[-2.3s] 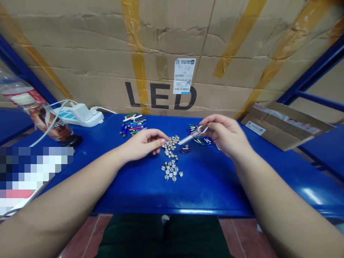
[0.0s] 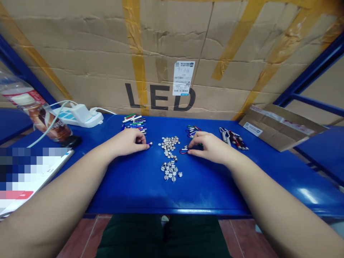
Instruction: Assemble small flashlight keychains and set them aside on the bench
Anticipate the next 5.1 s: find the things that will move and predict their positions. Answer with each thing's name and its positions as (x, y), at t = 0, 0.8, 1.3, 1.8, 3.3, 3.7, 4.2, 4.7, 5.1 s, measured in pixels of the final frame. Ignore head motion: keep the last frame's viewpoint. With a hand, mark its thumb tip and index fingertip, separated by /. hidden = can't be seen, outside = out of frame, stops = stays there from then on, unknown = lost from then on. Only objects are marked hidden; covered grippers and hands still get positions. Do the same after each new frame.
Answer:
blue-purple flashlight body: (146, 145) (153, 144) (157, 146) (162, 146) (167, 143) (167, 144) (167, 146) (166, 148) (162, 149)
red carabiner clip: (185, 151) (206, 138) hidden hidden hidden hidden hidden hidden hidden
left hand: (150, 146)/(144, 147) (157, 142)/(161, 138) (163, 146)/(163, 144) (166, 149)/(168, 145) (168, 147)/(161, 140) (168, 149)/(163, 142) (168, 152)/(163, 144) (164, 156)/(170, 145) (164, 157)/(170, 150)
right hand: (188, 152)/(189, 151) (208, 138)/(208, 138) (179, 142)/(179, 143) (172, 145)/(174, 145) (175, 141)/(180, 140) (176, 144)/(180, 142) (176, 147)/(179, 145) (175, 149)/(174, 150) (175, 155)/(170, 155)

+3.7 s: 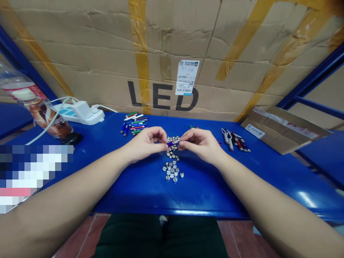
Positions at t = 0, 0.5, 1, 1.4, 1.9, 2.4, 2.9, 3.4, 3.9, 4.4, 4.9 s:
blue-purple flashlight body: (169, 144) (170, 146) (168, 148) (164, 149) (162, 148) (168, 145) (170, 143) (165, 138) (165, 139) stops
left hand: (170, 149)/(165, 142) (170, 152)/(166, 143) (166, 156)/(173, 145) (166, 157)/(172, 150) (165, 152)/(168, 148) (169, 144)/(178, 144) (171, 143)/(179, 142) (168, 140)/(173, 138) (169, 142)/(174, 139) stops
right hand: (179, 145)/(183, 142) (178, 147)/(181, 145) (178, 149)/(177, 150) (178, 155)/(172, 155) (183, 149)/(178, 151) (175, 144)/(171, 145) (174, 147)/(174, 145) (179, 143)/(179, 137) (178, 144)/(178, 139) (182, 143)/(179, 141) (182, 142)/(180, 140)

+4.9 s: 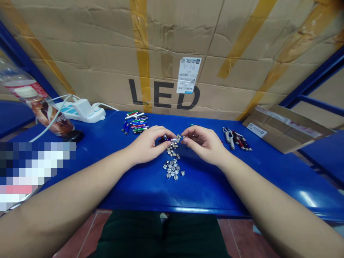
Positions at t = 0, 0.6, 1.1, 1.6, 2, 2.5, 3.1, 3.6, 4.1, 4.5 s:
left hand: (171, 142)/(176, 139) (172, 144)/(178, 140) (172, 144)/(177, 140) (173, 144)/(178, 140) (172, 144)/(177, 141) (173, 147)/(176, 143) (172, 145)/(174, 131) (170, 143)/(174, 136) (169, 148)/(173, 145) (170, 147)/(173, 145)
right hand: (183, 140)/(181, 138) (180, 144)/(178, 143) (179, 144)/(177, 143) (179, 143)/(176, 142) (178, 144)/(176, 142) (178, 145)/(177, 142) (179, 143)/(177, 141) (182, 140)/(179, 140) (183, 140)/(180, 141) (181, 144)/(178, 146)

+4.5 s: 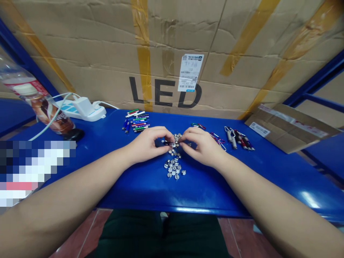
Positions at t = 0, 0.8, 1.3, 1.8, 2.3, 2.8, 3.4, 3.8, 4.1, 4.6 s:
blue-purple flashlight body: (166, 143) (170, 139) (173, 136) (158, 146) (154, 134) (157, 131) (167, 144) (167, 144) (169, 146) (169, 146)
left hand: (171, 147)/(174, 144) (177, 143)/(182, 143) (176, 142)/(183, 143) (160, 146)/(165, 148) (155, 137)/(162, 135) (155, 132)/(165, 130) (166, 146)/(174, 140) (166, 147)/(173, 140) (167, 149)/(172, 142) (167, 149)/(172, 142)
right hand: (182, 143)/(179, 145) (181, 143)/(177, 142) (181, 145)/(177, 144) (182, 143)/(179, 138) (175, 150)/(170, 150) (168, 153)/(165, 153) (178, 148)/(184, 146) (174, 149)/(174, 144) (174, 147)/(173, 143) (173, 147)/(172, 146)

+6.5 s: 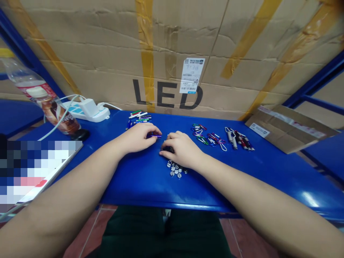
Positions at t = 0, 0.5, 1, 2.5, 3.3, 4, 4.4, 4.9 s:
blue-purple flashlight body: (156, 135) (163, 139) (164, 139) (160, 135) (160, 143) (164, 142) stops
left hand: (157, 137)/(161, 136) (163, 141)/(166, 137) (165, 142)/(168, 138) (164, 140)/(165, 135) (162, 145)/(164, 144) (165, 147)/(167, 142) stops
right hand: (160, 152)/(162, 150) (167, 140)/(170, 138) (167, 140)/(170, 140) (191, 139)/(188, 141) (179, 145)/(180, 145) (172, 144)/(171, 142) (170, 146)/(170, 145) (177, 139)/(176, 139)

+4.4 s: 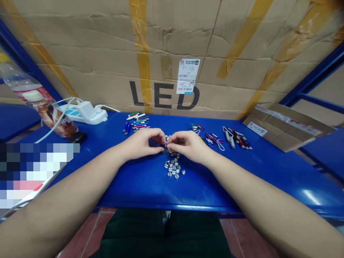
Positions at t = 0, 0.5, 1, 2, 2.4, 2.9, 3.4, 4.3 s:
blue-purple flashlight body: (162, 145) (161, 143) (142, 124) (143, 129) (144, 129) (147, 132) (148, 135) (152, 137)
left hand: (163, 149)/(164, 144) (162, 147)/(166, 143) (142, 124)/(146, 118) (149, 135)/(144, 129) (149, 135)/(146, 127) (151, 138)/(151, 134) (152, 140)/(152, 135) (155, 142)/(156, 138)
right hand: (167, 146)/(167, 146) (174, 140)/(173, 140) (200, 128)/(199, 129) (212, 139)/(210, 140) (191, 147)/(188, 145) (194, 145)/(189, 147) (191, 145)/(187, 145) (175, 150)/(170, 150)

